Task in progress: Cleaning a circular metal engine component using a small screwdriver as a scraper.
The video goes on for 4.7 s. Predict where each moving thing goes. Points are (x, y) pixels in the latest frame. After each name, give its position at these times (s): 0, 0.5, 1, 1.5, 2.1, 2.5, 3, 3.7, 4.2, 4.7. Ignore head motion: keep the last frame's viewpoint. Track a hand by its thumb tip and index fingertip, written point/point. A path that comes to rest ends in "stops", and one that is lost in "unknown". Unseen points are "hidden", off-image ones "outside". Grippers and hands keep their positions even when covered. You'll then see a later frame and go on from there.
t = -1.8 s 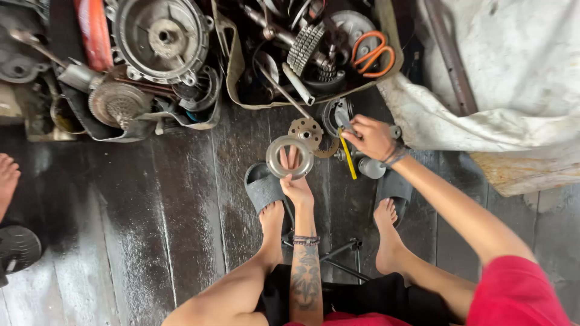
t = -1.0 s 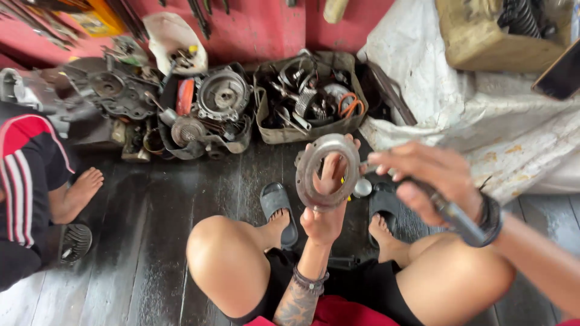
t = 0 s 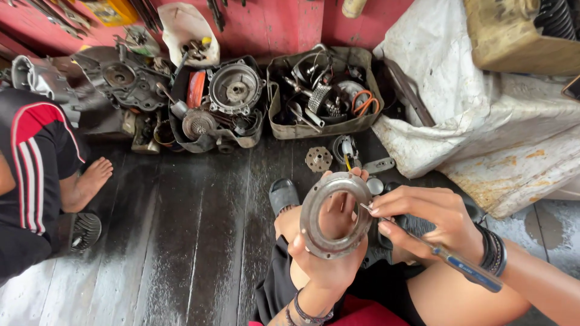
small blue-handled screwdriver: (433, 249) (414, 247) (420, 256) (424, 254) (424, 267) stops
left hand: (303, 233)/(334, 176) (304, 243)/(323, 180) (303, 242)/(321, 178) (304, 242)/(323, 176) (299, 244)/(319, 181) (301, 244)/(319, 181) (299, 246)/(317, 182) (299, 244)/(315, 182) stops
right hand: (380, 222)/(376, 219) (370, 221)/(367, 218) (372, 229)/(372, 227) (375, 228)/(375, 228) (371, 245)/(373, 242) (374, 244)/(374, 239) (370, 245)/(373, 243) (371, 242)/(373, 240) (369, 248)/(369, 244) (411, 254)/(370, 247)

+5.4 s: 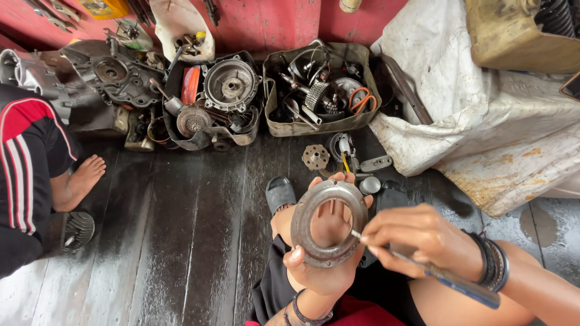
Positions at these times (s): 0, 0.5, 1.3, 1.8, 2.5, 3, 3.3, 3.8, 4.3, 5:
circular metal ring plate: (329, 224) (329, 223) (328, 224) (330, 226) (332, 223) (323, 218) (322, 218) (318, 221) stops
small blue-handled screwdriver: (426, 268) (422, 274) (411, 282) (404, 288) (439, 241) (454, 264) (441, 255) (428, 244) (412, 232) (416, 236)
left hand: (299, 248)/(317, 182) (301, 246)/(321, 180) (298, 247)/(316, 181) (299, 250)/(319, 185) (297, 242)/(323, 181) (286, 235)/(316, 177) (286, 236)/(313, 179) (282, 243)/(303, 181) (275, 246)/(296, 180) (278, 238)/(300, 179)
right hand: (369, 247)/(370, 244) (369, 258)/(364, 251) (359, 267)/(355, 260) (354, 274)/(346, 261) (381, 224)/(383, 214) (411, 254)/(414, 255) (436, 279)/(394, 248) (451, 288)/(379, 236) (405, 235)/(385, 217) (407, 238)/(383, 227)

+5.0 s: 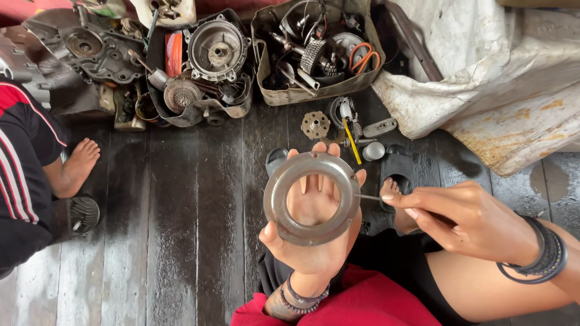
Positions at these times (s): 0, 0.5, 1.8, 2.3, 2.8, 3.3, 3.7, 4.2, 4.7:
small blue-handled screwdriver: (424, 209) (422, 211) (414, 208) (410, 214) (411, 218) (410, 217) (413, 216) (413, 217) (414, 211)
right hand: (413, 212)/(387, 202) (408, 210)/(382, 206) (414, 207)/(378, 199) (410, 217)/(375, 210) (411, 219)/(376, 208) (411, 214)/(377, 206) (414, 212)/(378, 206) (423, 209)/(379, 207) (418, 213)/(392, 203)

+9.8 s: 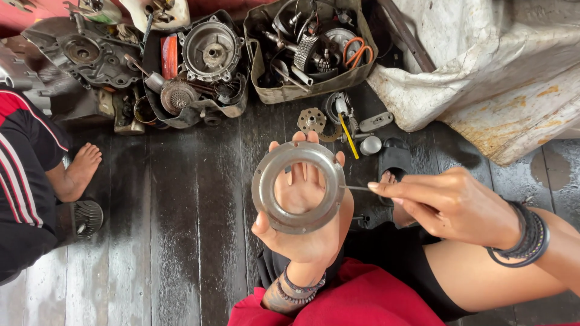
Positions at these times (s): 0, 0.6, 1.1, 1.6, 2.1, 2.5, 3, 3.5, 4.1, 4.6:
circular metal ring plate: (298, 187) (293, 198) (294, 190) (296, 204) (292, 210) (294, 210) (312, 198) (299, 190) (294, 193) (293, 195)
small blue-handled screwdriver: (403, 195) (398, 218) (394, 209) (395, 212) (390, 228) (397, 207) (390, 174) (400, 176) (401, 203) (400, 201)
left hand: (261, 213)/(276, 146) (268, 237)/(244, 171) (251, 229)/(257, 152) (260, 251)/(261, 159) (263, 251)/(261, 161) (259, 256)/(258, 166) (264, 239)/(264, 166) (246, 222)/(250, 157) (247, 221)/(251, 168) (248, 226)/(252, 172)
right hand: (403, 196)/(376, 189) (390, 221)/(364, 210) (395, 209)/(365, 201) (396, 213)/(367, 204) (390, 229)/(361, 218) (398, 210)/(367, 201) (363, 187)/(353, 177) (395, 175)/(374, 163) (400, 206)/(372, 200) (396, 205)/(369, 197)

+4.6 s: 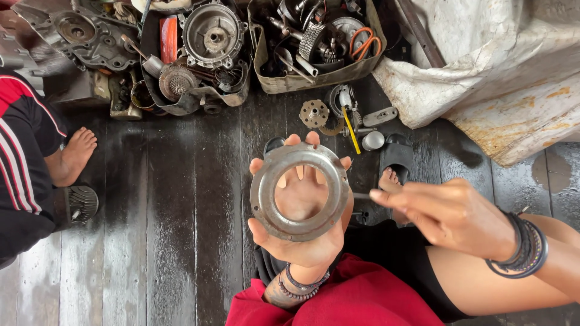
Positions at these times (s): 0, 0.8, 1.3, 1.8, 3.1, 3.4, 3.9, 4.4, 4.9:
circular metal ring plate: (299, 192) (295, 198) (292, 198) (294, 198) (295, 201) (297, 195) (306, 189) (307, 188) (311, 200)
small blue-handled screwdriver: (408, 201) (406, 202) (400, 214) (402, 213) (398, 220) (408, 198) stops
left hand: (251, 223)/(257, 166) (256, 240)/(246, 180) (251, 242)/(243, 182) (254, 240)/(246, 181) (256, 243)/(249, 182) (256, 235)/(254, 176) (254, 210)/(268, 159) (257, 213)/(269, 159) (275, 247)/(283, 182)
right hand: (403, 205)/(376, 196) (398, 208)/(371, 200) (394, 216)/(369, 204) (398, 212)/(371, 203) (398, 218)/(372, 209) (404, 197)/(378, 193) (415, 195)/(391, 194) (414, 197)/(390, 193) (411, 194)/(382, 184)

